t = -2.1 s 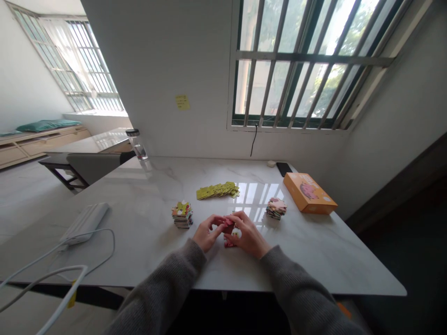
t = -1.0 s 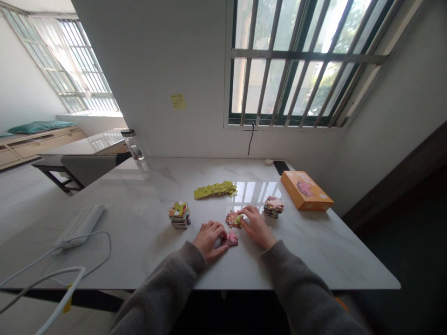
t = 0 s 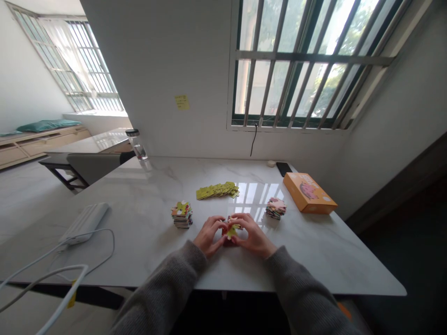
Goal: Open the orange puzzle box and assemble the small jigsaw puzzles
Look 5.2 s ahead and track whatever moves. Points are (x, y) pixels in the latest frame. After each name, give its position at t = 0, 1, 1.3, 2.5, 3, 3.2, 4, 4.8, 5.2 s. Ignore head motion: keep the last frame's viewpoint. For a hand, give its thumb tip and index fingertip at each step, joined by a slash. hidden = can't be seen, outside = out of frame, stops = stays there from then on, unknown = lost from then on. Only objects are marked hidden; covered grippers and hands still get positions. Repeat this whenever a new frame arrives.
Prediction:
pink and green puzzle piece: (231, 232) (277, 203) stops
peach and lime puzzle piece: hidden (236, 221) (236, 221) (236, 221) (229, 235) (232, 237) stops
left hand: (224, 236)/(226, 232) (223, 236)/(228, 227) (223, 236)/(228, 229) (223, 235)/(227, 231) (226, 241)/(229, 229) (228, 243)/(227, 236) (226, 248)/(226, 240) (225, 237)/(226, 232) (225, 229)/(227, 226)
right hand: (234, 236)/(229, 226) (281, 207)/(279, 201) (281, 206)/(278, 200) (236, 226)/(235, 218) (233, 241)/(230, 230) (237, 233)/(233, 226) (241, 225)/(239, 220) (239, 221)/(234, 214) (238, 222)/(235, 214)

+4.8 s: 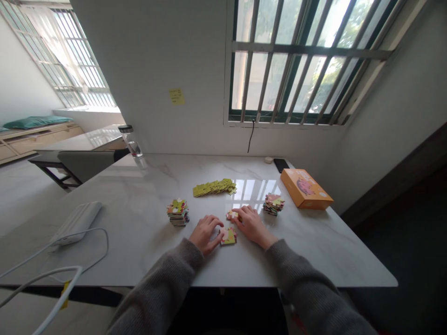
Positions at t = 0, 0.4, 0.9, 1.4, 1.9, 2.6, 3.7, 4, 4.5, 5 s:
green and cream puzzle piece: (233, 216) (234, 215) (234, 214) (233, 214) (234, 213) (235, 216) (227, 236) (228, 236) hidden hidden
brown puzzle piece with yellow stripe: hidden hidden hidden hidden hidden hidden (238, 214) (239, 216) (228, 232) (226, 233)
left hand: (221, 234)/(223, 229) (222, 226)/(224, 224) (229, 217)/(230, 212) (227, 220)/(231, 211) (231, 222)/(234, 212) (228, 213)/(226, 212) (222, 243)/(224, 236) (220, 243)/(224, 238) (223, 238)/(221, 219) (223, 238)/(225, 223)
right hand: (236, 218)/(231, 211) (235, 218)/(232, 211) (236, 221)/(231, 209) (236, 221)/(232, 208) (238, 210)/(237, 217) (239, 209)/(240, 219) (245, 213)/(242, 210) (242, 221)/(239, 209) (234, 224)/(228, 216) (227, 236)/(229, 229)

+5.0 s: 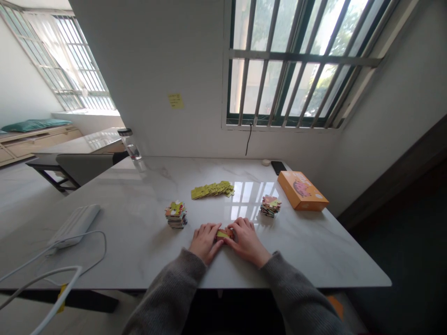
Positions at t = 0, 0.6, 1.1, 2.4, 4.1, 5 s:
brown puzzle piece with yellow stripe: (223, 234) (225, 236) (221, 235) (213, 230) (175, 205) (174, 203)
left hand: (221, 240)/(223, 225) (221, 244)/(225, 226) (218, 242)/(221, 233) (213, 228)/(212, 221) unknown
right hand: (225, 238)/(227, 231) (226, 242)/(227, 234) (226, 240)/(221, 236) (220, 245)/(217, 230) (185, 197)/(183, 196) (181, 197)/(175, 201)

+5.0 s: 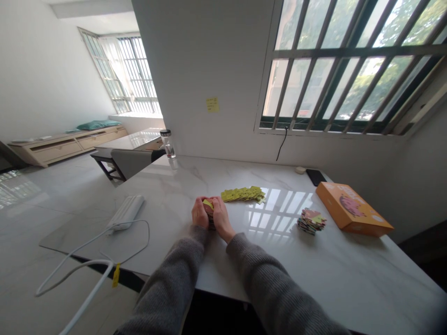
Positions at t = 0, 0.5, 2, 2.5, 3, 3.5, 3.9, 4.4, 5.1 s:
bunch of green-backed puzzle pieces: (232, 195) (232, 195) (240, 195) (244, 197) (243, 197) (259, 211) (260, 217) (256, 222) (252, 223)
left hand: (198, 198)/(207, 200) (195, 209)/(200, 201) (244, 200)/(244, 192) (246, 203)/(248, 193) (244, 203)/(249, 192) (259, 219)/(266, 206) (258, 226)/(261, 202) (255, 232)/(256, 211) (254, 226)/(254, 214)
right hand: (216, 198)/(209, 202) (238, 212)/(235, 209) (270, 210)/(269, 201) (269, 210)/(268, 202) (268, 210)/(266, 202) (263, 212)/(259, 204) (264, 222)/(260, 210) (263, 229)/(257, 216) (264, 227)/(264, 223)

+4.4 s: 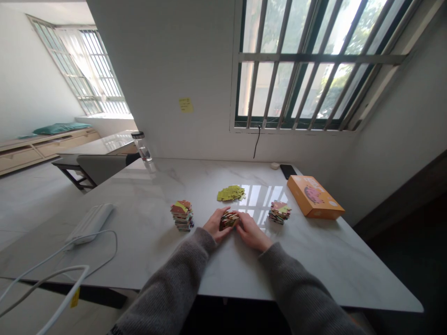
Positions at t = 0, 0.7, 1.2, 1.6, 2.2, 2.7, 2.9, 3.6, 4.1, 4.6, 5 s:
bunch of green-backed puzzle pieces: (230, 219) (226, 220) (224, 219) (222, 218) (223, 220) (220, 226) (220, 226) (222, 225) (224, 223) (224, 223) (220, 226)
teal and cream puzzle piece: hidden (233, 225) (243, 217) (244, 222) (245, 223) hidden hidden hidden (246, 224) stops
light blue puzzle piece: hidden hidden (230, 225) (228, 223) (227, 223) (224, 223) (224, 224) (233, 225) (281, 204) stops
left hand: (230, 229)/(230, 208) (229, 223)/(229, 211) (225, 223)/(226, 210) (222, 221)/(223, 210) (221, 219)/(224, 210) (224, 230)/(224, 216) (225, 232)/(223, 217) (225, 231)/(226, 217) (223, 229)/(225, 219) (220, 230)/(223, 217) (223, 231)/(225, 220)
right hand: (237, 225)/(231, 213) (238, 222)/(238, 218) (248, 213)/(249, 209) (250, 224)/(249, 225) (248, 226)/(250, 224) (229, 230)/(228, 224) (229, 232)/(228, 225) (236, 234)/(235, 223) (281, 210)/(286, 205) (279, 209)/(283, 206) (245, 233)/(242, 219)

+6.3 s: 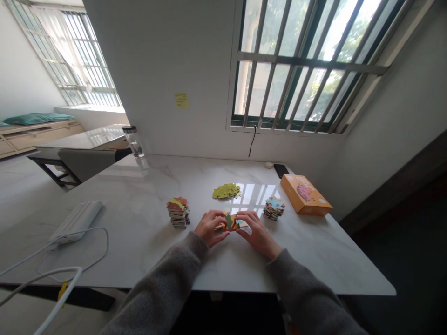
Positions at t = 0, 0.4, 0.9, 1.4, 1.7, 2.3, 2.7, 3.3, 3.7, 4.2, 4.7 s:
green and orange puzzle piece: (231, 222) (241, 218) (241, 219) (241, 220) (241, 221) (241, 221) (242, 220) (242, 220) hidden hidden hidden
red and yellow puzzle piece: hidden (221, 220) (220, 219) (219, 219) (218, 219) (227, 226) (270, 197) (274, 203) stops
green puzzle piece: hidden hidden hidden hidden hidden hidden (220, 220) (219, 221) (226, 223) (234, 226) (231, 224)
left hand: (227, 231)/(226, 226) (224, 228)/(225, 214) (220, 227)/(222, 217) (218, 227)/(220, 214) (217, 225)/(220, 215) (220, 233)/(226, 224) (217, 227)/(222, 214) (216, 229)/(220, 216) (224, 232)/(227, 218) (231, 234)/(235, 223) (231, 231)/(231, 222)
right hand: (237, 230)/(234, 221) (246, 222)/(241, 217) (248, 224)/(243, 221) (245, 227)/(243, 220) (240, 225)/(236, 218) (234, 234)/(228, 225) (270, 210)/(270, 201) (278, 207)/(276, 202) (238, 233)/(232, 220) (239, 219)/(238, 211) (239, 231)/(234, 221)

